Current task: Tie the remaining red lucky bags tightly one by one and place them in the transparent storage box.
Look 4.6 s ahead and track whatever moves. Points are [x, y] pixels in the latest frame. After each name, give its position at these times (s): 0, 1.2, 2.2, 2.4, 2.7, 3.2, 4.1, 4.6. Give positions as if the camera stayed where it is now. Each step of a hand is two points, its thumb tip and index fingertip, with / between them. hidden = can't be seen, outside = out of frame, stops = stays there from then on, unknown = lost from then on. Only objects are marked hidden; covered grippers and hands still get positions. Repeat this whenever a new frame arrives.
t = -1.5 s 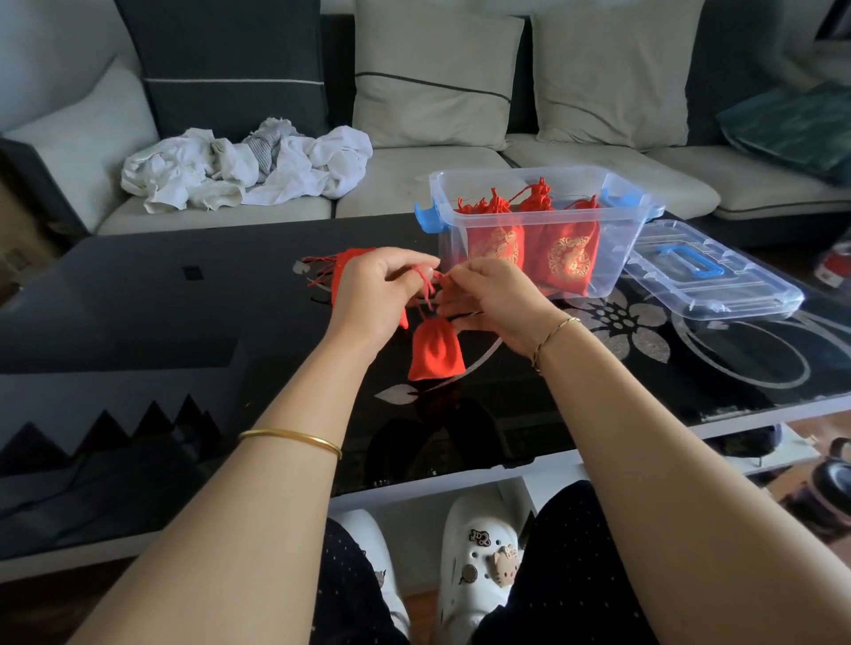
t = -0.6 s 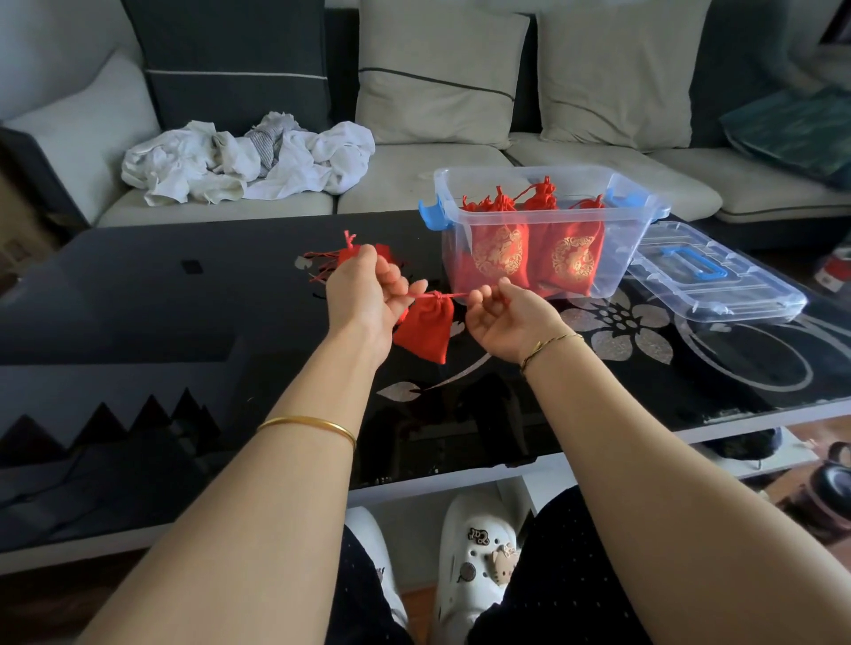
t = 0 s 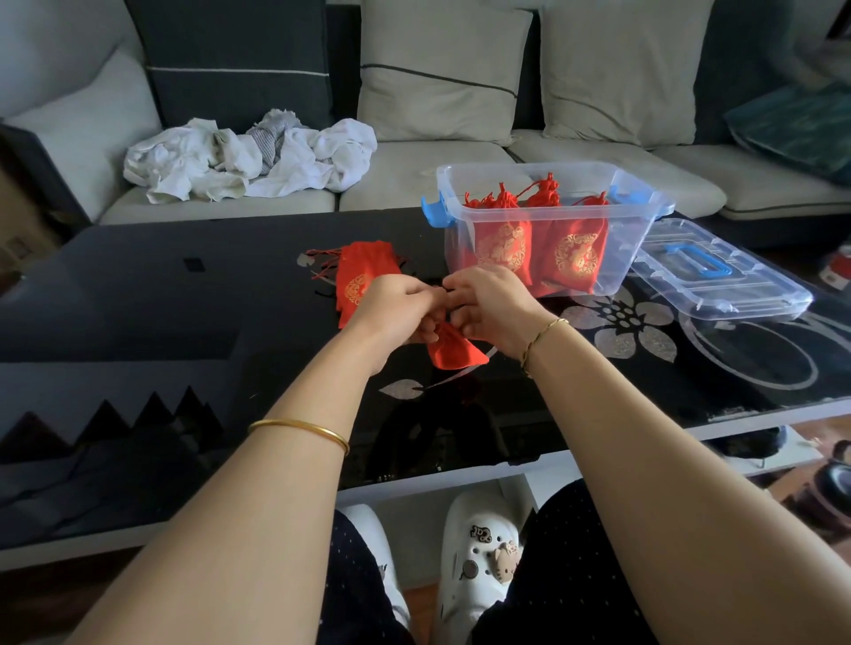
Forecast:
small plain red drawstring bag: [455, 348] [427, 337] [432, 331] [434, 332] [433, 315] [491, 174] hidden hidden
large red bag with gold emblem: [360, 275] [360, 275] [360, 275] [360, 275] [360, 275] [360, 275] [410, 315] [428, 309]
left hand: [444, 291]/[450, 307] [406, 276]/[401, 257] [394, 288]/[403, 293] [399, 285]/[410, 301] [413, 272]/[418, 289] [392, 280]/[409, 280] [388, 340]/[404, 328] [400, 270]/[392, 259]
right hand: [453, 281]/[441, 289] [429, 294]/[427, 308] [470, 290]/[471, 298] [474, 293]/[467, 302] [431, 296]/[431, 292] [505, 160]/[503, 164] [417, 321]/[434, 335] [462, 328]/[447, 311]

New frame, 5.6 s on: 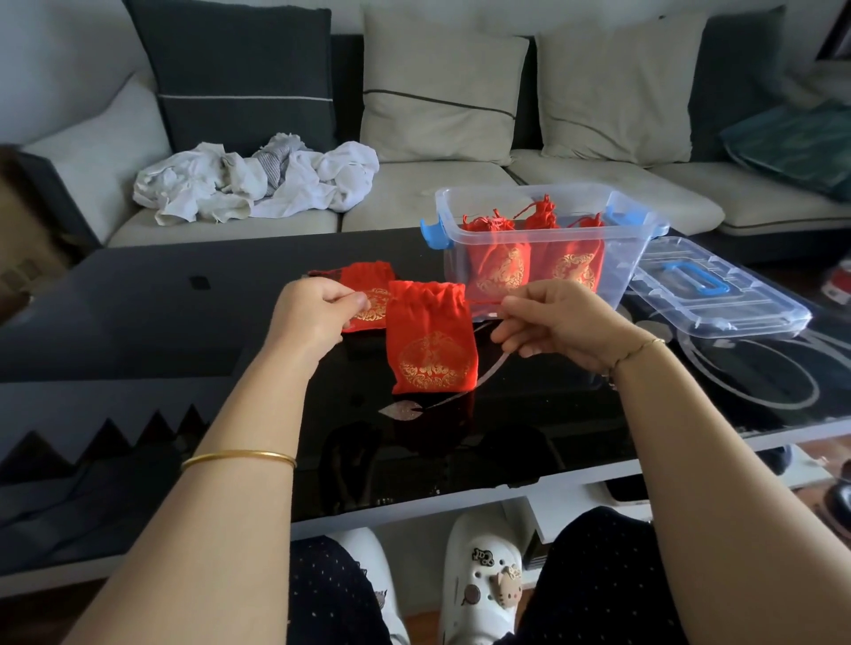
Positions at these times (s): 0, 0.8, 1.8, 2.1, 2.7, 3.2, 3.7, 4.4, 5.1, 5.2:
large red bag with gold emblem: [431, 338] [425, 358] [451, 359] [440, 364] [445, 339] [431, 351] [468, 380] [452, 362] stops
left hand: [362, 290]/[369, 298] [460, 272]/[464, 269] [441, 268]/[461, 246] [444, 257]/[459, 219] [406, 261]/[416, 272] [412, 255]/[418, 267] [468, 286]/[469, 299] [434, 285]/[438, 288] [424, 267]/[410, 242] [444, 276]/[451, 269]
right hand: [500, 303]/[499, 316] [476, 214]/[464, 243] [453, 282]/[430, 285] [447, 275]/[430, 283] [488, 243]/[476, 266] [497, 273]/[496, 281] [469, 231]/[457, 260] [435, 303]/[443, 291] [449, 295]/[453, 304] [452, 294]/[460, 299]

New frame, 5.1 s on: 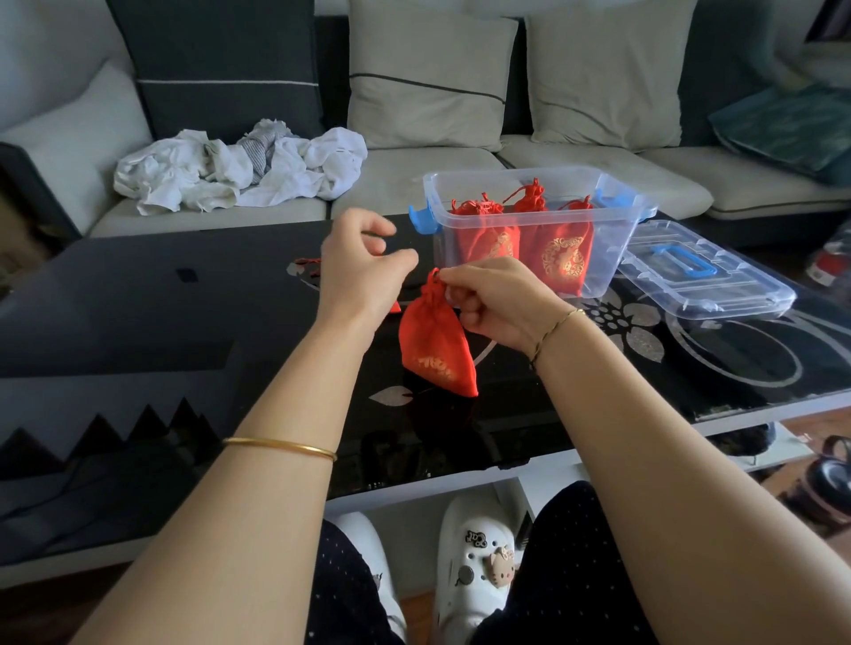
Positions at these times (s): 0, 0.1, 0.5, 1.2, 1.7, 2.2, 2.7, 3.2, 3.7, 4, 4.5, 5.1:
large red bag with gold emblem: [436, 340] [436, 341] [439, 344] [441, 337] [489, 287] [507, 205] stops
large red bag with gold emblem: [349, 271] [349, 271] [349, 271] [349, 271] [349, 271] [349, 271] [375, 290] [416, 347] [422, 331] stops
left hand: [411, 251]/[396, 225] [431, 259]/[438, 252] [441, 264]/[437, 264] [426, 268]/[423, 281] [473, 208]/[479, 217] [388, 206]/[399, 215] [376, 321]/[387, 313] [380, 327]/[362, 323] [391, 275]/[403, 267] [395, 270]/[407, 263] [357, 264]/[379, 274] [341, 275]/[363, 293]
right hand: [437, 279]/[441, 288] [440, 278]/[448, 283] [440, 277]/[452, 281] [465, 273]/[461, 281] [498, 272]/[506, 279] [540, 182]/[556, 174] [473, 263]/[458, 271] [438, 341]/[434, 331] [473, 297]/[466, 256] [474, 284]/[459, 270] [489, 279]/[478, 278] [496, 262]/[491, 283]

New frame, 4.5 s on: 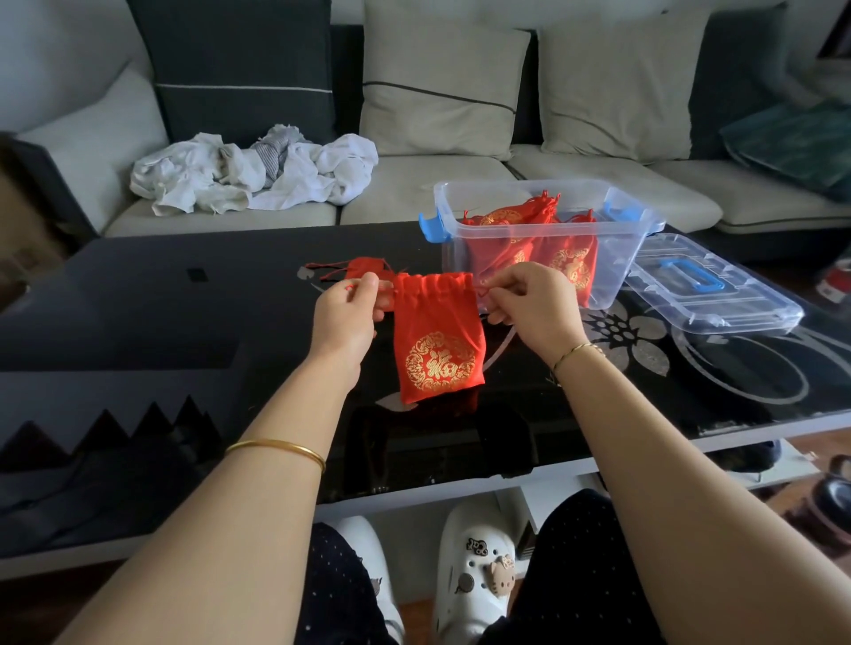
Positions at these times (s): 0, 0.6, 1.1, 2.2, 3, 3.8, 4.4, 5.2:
large red bag with gold emblem: [437, 336] [434, 337] [438, 309] [438, 350] [436, 349] [438, 343] [436, 332] [443, 346]
left hand: [368, 271]/[389, 282] [352, 281]/[373, 299] [334, 226]/[367, 236] [441, 249]/[454, 245] [439, 246]/[455, 206] [407, 238]/[428, 241] [352, 272]/[371, 288] [441, 255]/[452, 265]
right hand: [496, 289]/[486, 288] [504, 272]/[499, 293] [547, 247]/[538, 256] [468, 249]/[469, 270] [444, 264]/[433, 268] [474, 240]/[468, 262] [495, 263]/[500, 274] [486, 222]/[476, 245]

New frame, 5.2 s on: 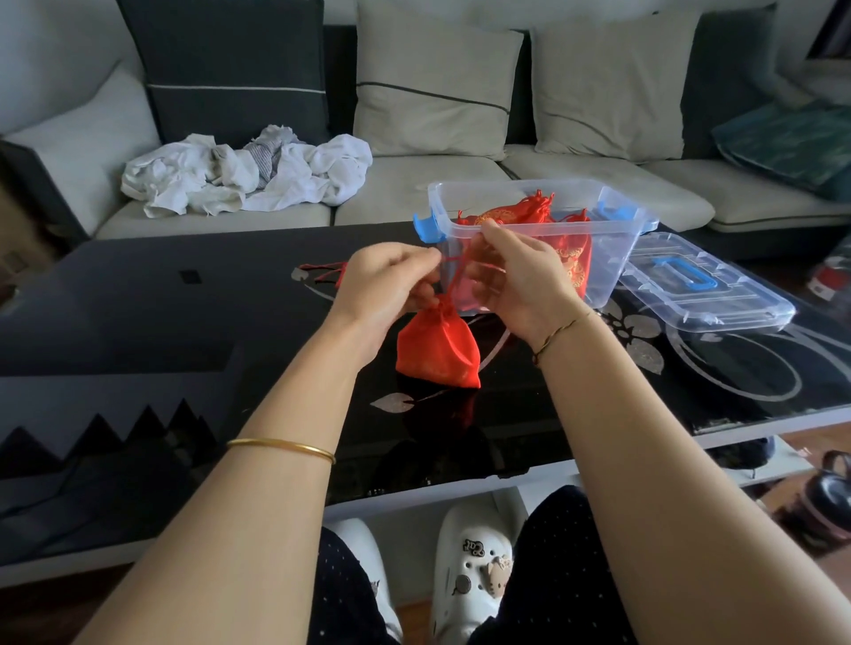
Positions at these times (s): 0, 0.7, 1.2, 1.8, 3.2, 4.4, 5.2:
large red bag with gold emblem: [437, 347] [440, 349] [440, 347] [441, 342] [442, 348] [473, 297] [480, 220]
left hand: [435, 256]/[446, 265] [441, 263]/[448, 278] [435, 262]/[443, 271] [428, 257]/[434, 265] [451, 274]/[448, 263] [441, 220]/[450, 222] [372, 301]/[371, 290]
right hand: [480, 222]/[470, 245] [457, 269]/[443, 257] [463, 266]/[453, 259] [453, 276]/[448, 268] [452, 277]/[444, 282] [490, 278]/[493, 277] [501, 171]/[486, 164]

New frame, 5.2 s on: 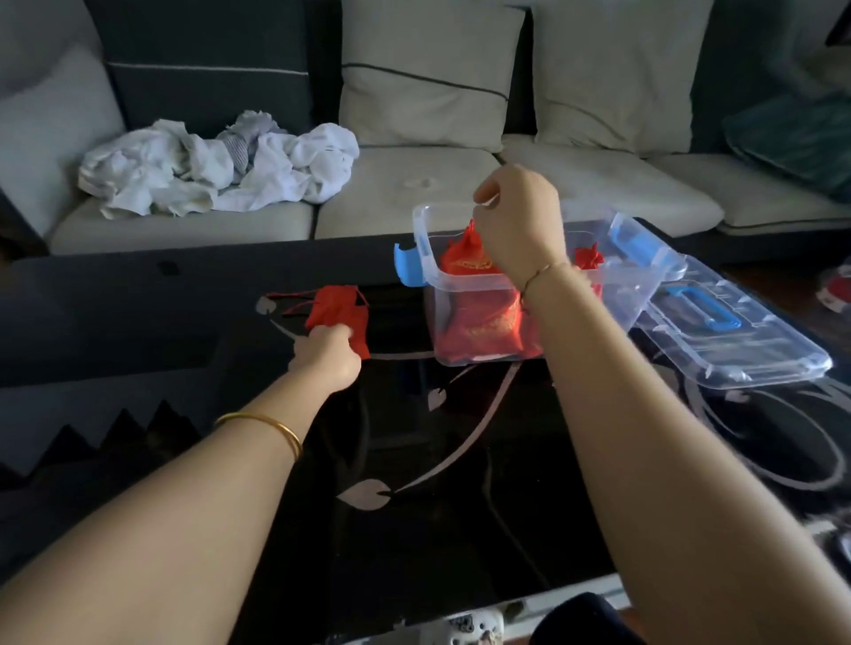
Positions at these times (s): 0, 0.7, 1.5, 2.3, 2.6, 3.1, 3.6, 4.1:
small plain red drawstring bag: [346, 326] [374, 384] [381, 429] [373, 425] [377, 419] [383, 415] [388, 450] [402, 463]
small plain red drawstring bag: [327, 305] [329, 370] hidden [334, 387] [334, 387] [334, 387] hidden hidden
left hand: [347, 347]/[347, 329] [366, 387]/[352, 380] [352, 356]/[373, 362] [304, 355]/[315, 360] [281, 356]/[301, 355] [256, 352]/[289, 372] [348, 325]/[366, 362] [422, 381]/[425, 399]
right hand: [500, 206]/[482, 194] [385, 402]/[394, 390] [414, 417]/[400, 410] [471, 372]/[449, 366] [483, 363]/[475, 382] [486, 358]/[488, 369] [489, 324]/[482, 339] [458, 333]/[429, 360]

